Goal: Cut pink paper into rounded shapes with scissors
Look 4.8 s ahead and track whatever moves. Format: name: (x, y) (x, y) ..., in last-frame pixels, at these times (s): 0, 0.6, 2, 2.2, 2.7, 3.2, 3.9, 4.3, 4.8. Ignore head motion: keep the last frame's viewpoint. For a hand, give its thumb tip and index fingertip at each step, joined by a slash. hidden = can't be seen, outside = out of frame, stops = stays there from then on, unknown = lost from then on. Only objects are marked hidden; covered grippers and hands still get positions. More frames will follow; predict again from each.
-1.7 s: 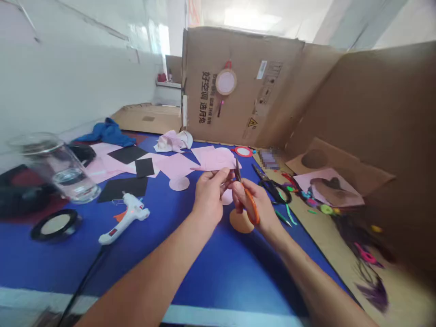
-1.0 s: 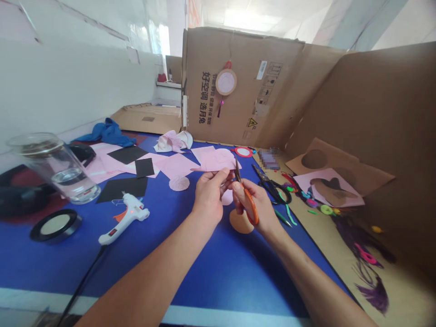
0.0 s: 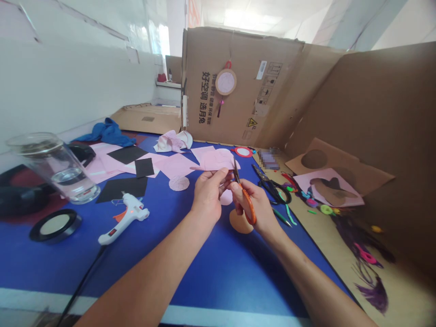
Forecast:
orange-handled scissors: (243, 193) (241, 195) (241, 195) (241, 195) (241, 195) (240, 195) (239, 195) (239, 195) (260, 185)
pink paper cutout with rounded lobes: (217, 165) (215, 165) (215, 166) (215, 166) (215, 164) (217, 162) (217, 162) (217, 162) (204, 159)
left hand: (231, 168)/(227, 169) (233, 169)/(231, 171) (233, 169)/(233, 172) (233, 170)/(232, 172) (232, 171)/(232, 171) (230, 171)/(230, 173) (229, 171)/(230, 174) (229, 171)/(230, 173) (216, 164)/(216, 165)
right hand: (228, 184)/(236, 199) (225, 187)/(230, 197) (225, 187)/(235, 200) (224, 187)/(233, 199) (226, 189)/(233, 198) (225, 191)/(230, 197) (225, 190)/(230, 199) (224, 191)/(231, 199) (252, 190)/(255, 185)

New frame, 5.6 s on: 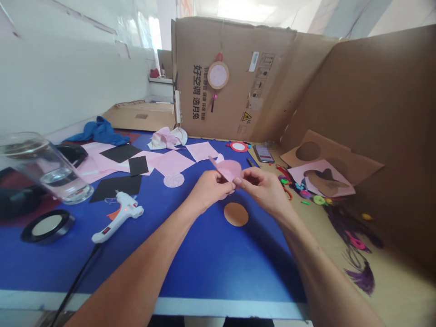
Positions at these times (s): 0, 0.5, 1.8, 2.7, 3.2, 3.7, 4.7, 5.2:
orange-handled scissors: (281, 189) (281, 189) (281, 189) (281, 189) (281, 189) (266, 188) (257, 179) (238, 187)
pink paper cutout with rounded lobes: (229, 169) (238, 156) (242, 159) (241, 160) (240, 158) (214, 149) (207, 145) (213, 144)
left hand: (238, 186)/(236, 185) (234, 175)/(232, 173) (238, 177)/(236, 177) (240, 175)/(235, 178) (235, 173)/(231, 177) (217, 164)/(215, 167) (211, 160)/(206, 163) (212, 160)/(210, 163)
right hand: (235, 178)/(238, 183) (241, 170)/(248, 173) (241, 168)/(241, 170) (240, 168)/(241, 172) (245, 164)/(242, 173) (268, 188)/(266, 185) (251, 177)/(251, 169) (227, 187)/(225, 188)

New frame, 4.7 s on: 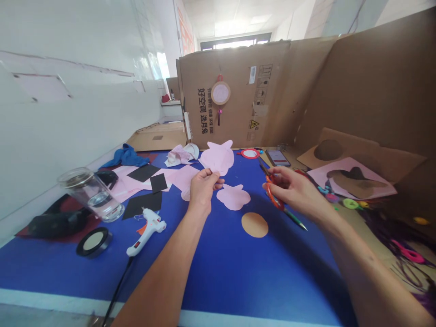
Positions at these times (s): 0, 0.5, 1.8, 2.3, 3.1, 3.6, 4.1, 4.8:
orange-handled scissors: (271, 187) (250, 198) (246, 201) (241, 197) (242, 193) stops
right hand: (265, 185)/(264, 176) (239, 199)/(238, 198) (238, 200)/(235, 196) (238, 200)/(235, 194) (240, 198)/(235, 192) (241, 197)/(236, 188) stops

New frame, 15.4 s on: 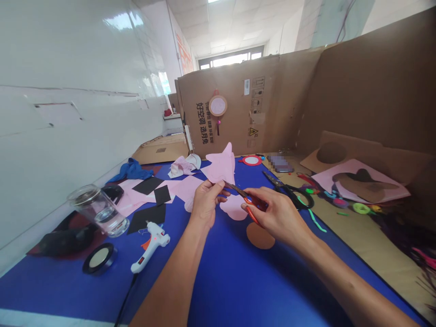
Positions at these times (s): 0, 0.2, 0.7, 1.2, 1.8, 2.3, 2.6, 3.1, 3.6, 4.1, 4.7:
right hand: (246, 203)/(241, 196) (247, 203)/(241, 195) (247, 203)/(241, 195) (247, 202)/(242, 196) (247, 203)/(241, 196) (247, 202)/(242, 194) (247, 203)/(242, 195) (248, 203)/(243, 194) (248, 203)/(243, 195) (247, 203)/(242, 196) (241, 208)/(242, 205)

